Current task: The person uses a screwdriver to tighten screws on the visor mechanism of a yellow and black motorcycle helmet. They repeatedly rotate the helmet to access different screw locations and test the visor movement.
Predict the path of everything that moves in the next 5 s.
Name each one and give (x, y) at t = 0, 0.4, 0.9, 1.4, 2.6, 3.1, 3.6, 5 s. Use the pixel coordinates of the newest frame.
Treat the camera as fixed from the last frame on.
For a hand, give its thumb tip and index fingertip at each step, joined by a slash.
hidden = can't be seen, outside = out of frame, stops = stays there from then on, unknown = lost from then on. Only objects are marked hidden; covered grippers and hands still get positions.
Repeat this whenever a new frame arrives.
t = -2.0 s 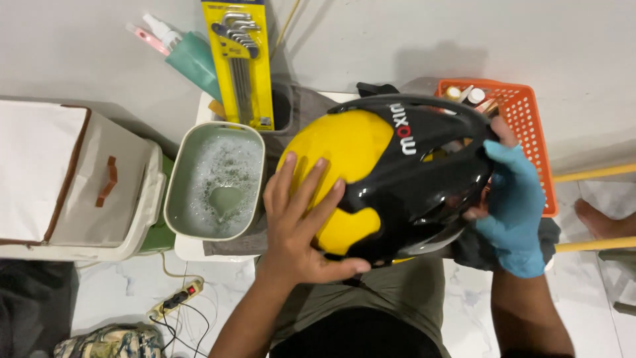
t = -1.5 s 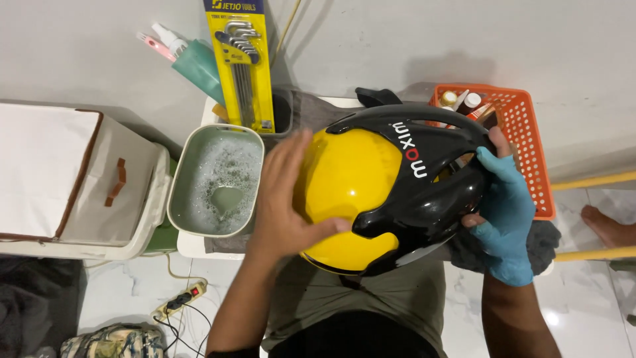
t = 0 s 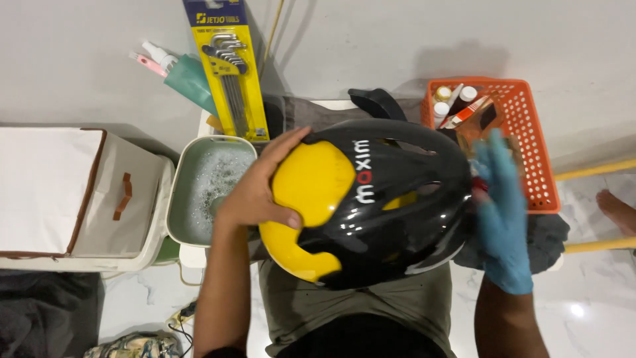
yellow and black motorcycle helmet: (366, 203) (369, 199) (374, 203) (376, 190) (374, 156) (371, 141) (363, 131) (369, 140)
screwdriver with red and black handle: hidden (505, 196) (505, 196) (505, 196) (505, 196) (505, 196) (481, 185) (481, 231)
left hand: (300, 221)/(307, 132) (373, 241)/(385, 126) (374, 165)/(388, 111) (395, 158)/(419, 126) (403, 62)/(384, 82) (395, 41)/(381, 69) (358, 24)/(329, 55) (399, 104)/(380, 77)
right hand: (474, 189)/(496, 138) (452, 206)/(444, 164) (428, 291)/(447, 204) (449, 221)/(418, 199) (423, 220)/(447, 156) (387, 227)/(416, 138) (486, 188)/(500, 188) (503, 252)/(513, 220)

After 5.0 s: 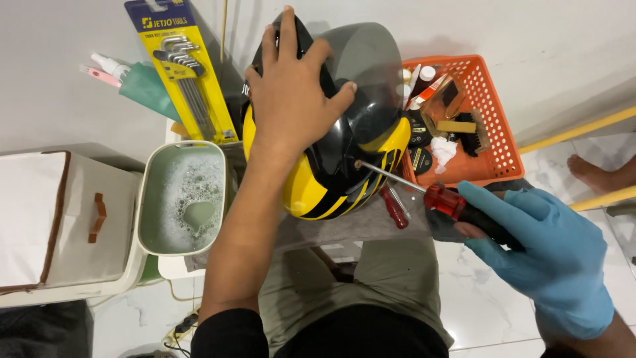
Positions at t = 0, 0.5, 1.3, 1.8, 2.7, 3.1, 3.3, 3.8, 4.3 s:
yellow and black motorcycle helmet: (326, 124) (324, 123) (319, 120) (332, 126) (327, 121) (329, 128) (318, 140) (320, 136) (318, 131)
screwdriver with red and black handle: (445, 201) (441, 204) (451, 159) (458, 154) (465, 156) stops
left hand: (350, 85)/(328, 60) (349, 78)/(323, 51) (344, 76)/(319, 50) (335, 87)/(327, 66) (306, 83)/(297, 75) (306, 99)/(310, 65) (291, 116)/(281, 26) (241, 102)/(272, 35) (231, 51)/(254, 35)
right hand: (466, 218)/(471, 185) (461, 236)/(460, 194) (507, 159)/(464, 153) (478, 161)/(469, 145) (384, 81)/(377, 85) (386, 107)/(382, 85) (442, 127)/(433, 139) (379, 224)/(402, 136) (365, 219)/(383, 149)

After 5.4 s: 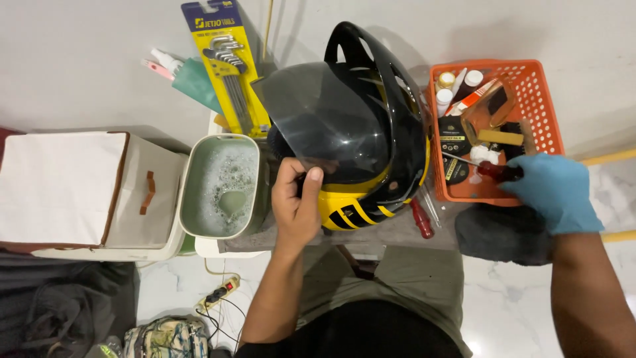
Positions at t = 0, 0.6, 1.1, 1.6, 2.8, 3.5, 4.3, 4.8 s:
yellow and black motorcycle helmet: (348, 134) (346, 130) (353, 132) (354, 134) (364, 135) (372, 129) stops
screwdriver with red and black handle: (487, 169) (551, 210) (480, 244) (477, 250) (485, 259) (506, 228) (504, 218) (503, 219)
left hand: (317, 170)/(322, 171) (306, 162)/(311, 167) (322, 163)/(318, 177) (341, 172)/(337, 181) (364, 185)/(360, 175) (374, 179)/(370, 170) (365, 172)/(356, 183) (370, 168)/(360, 182)
right hand: (503, 182)/(513, 171) (570, 237)/(566, 208) (504, 264)/(519, 239) (492, 284)/(499, 258) (493, 303)/(505, 282) (530, 257)/(531, 206) (528, 261)/(564, 184) (525, 271)/(557, 177)

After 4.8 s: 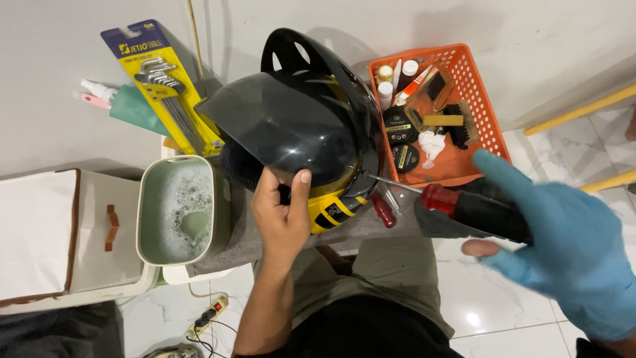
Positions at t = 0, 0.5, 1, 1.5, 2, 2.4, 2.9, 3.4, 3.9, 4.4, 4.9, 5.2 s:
screwdriver with red and black handle: (442, 200) (443, 202) (440, 202) (429, 199) (436, 194) (437, 189) (436, 186) (438, 184) (436, 177) stops
left hand: (303, 173)/(298, 188) (308, 173)/(303, 188) (296, 167)/(289, 189) (270, 163)/(272, 152) (280, 161)/(275, 180) (284, 156)/(280, 176) (281, 150)/(274, 175) (283, 149)/(283, 163) (289, 157)/(288, 148) (287, 150)/(291, 147) (283, 152)/(285, 160) (288, 144)/(297, 149)
right hand: (464, 247)/(481, 154) (476, 233)/(469, 175) (479, 231)/(479, 173) (460, 235)/(467, 179) (467, 225)/(476, 161) (475, 222)/(480, 162) (475, 227)/(471, 171) (475, 208)/(465, 163) (480, 209)/(479, 154) (469, 224)/(477, 153) (471, 214)/(473, 158) (477, 207)/(476, 158)

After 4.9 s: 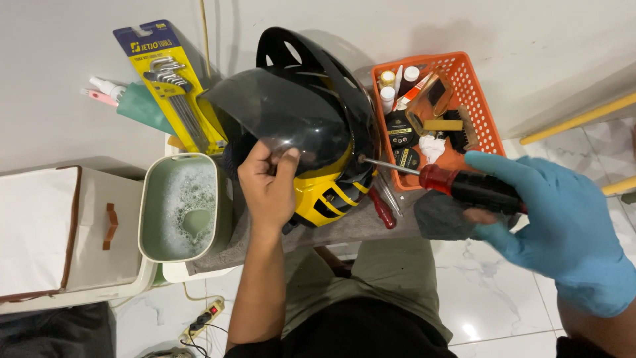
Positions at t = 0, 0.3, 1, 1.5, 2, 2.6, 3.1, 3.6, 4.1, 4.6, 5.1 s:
screwdriver with red and black handle: (439, 179) (439, 174) (439, 176) (440, 169) (466, 170) (445, 151) (440, 162) stops
left hand: (291, 150)/(292, 158) (296, 141)/(305, 147) (292, 143)/(297, 137) (294, 155)/(302, 143) (295, 158)/(302, 142) (282, 161)/(286, 153) (310, 166)/(310, 163) (313, 167)/(317, 167) (302, 162)/(305, 168) (299, 165)/(298, 167) (295, 165)/(295, 171)
right hand: (471, 213)/(474, 159) (477, 206)/(477, 158) (479, 212)/(471, 149) (467, 212)/(483, 135) (498, 194)/(512, 178) (467, 155)/(460, 136) (345, 182)/(388, 106) (342, 204)/(382, 118) (359, 193)/(387, 149) (362, 198)/(383, 149) (358, 197)/(377, 147)

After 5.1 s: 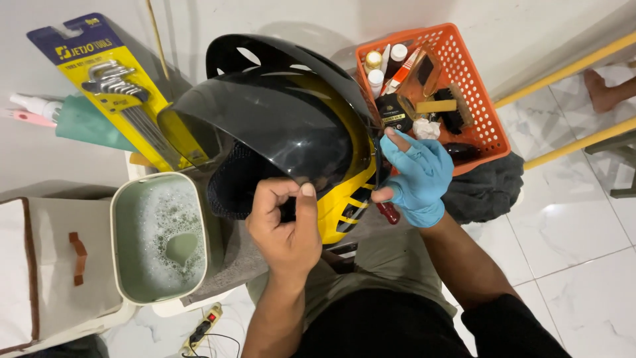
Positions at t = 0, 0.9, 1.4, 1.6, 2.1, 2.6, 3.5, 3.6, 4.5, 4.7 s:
left hand: (301, 184)/(301, 191) (309, 183)/(310, 193) (325, 188)/(321, 199) (334, 185)/(321, 197) (328, 180)/(320, 197) (321, 180)/(315, 197) (307, 191)/(302, 195) (306, 190)/(301, 196) (313, 185)/(306, 199) (293, 186)/(299, 202)
right hand: (371, 205)/(384, 145) (351, 196)/(375, 146) (361, 197)/(379, 150) (359, 200)/(380, 151) (370, 189)/(389, 145) (369, 192)/(384, 147) (359, 194)/(377, 151) (354, 196)/(374, 150) (368, 181)/(370, 151) (374, 169)/(373, 157)

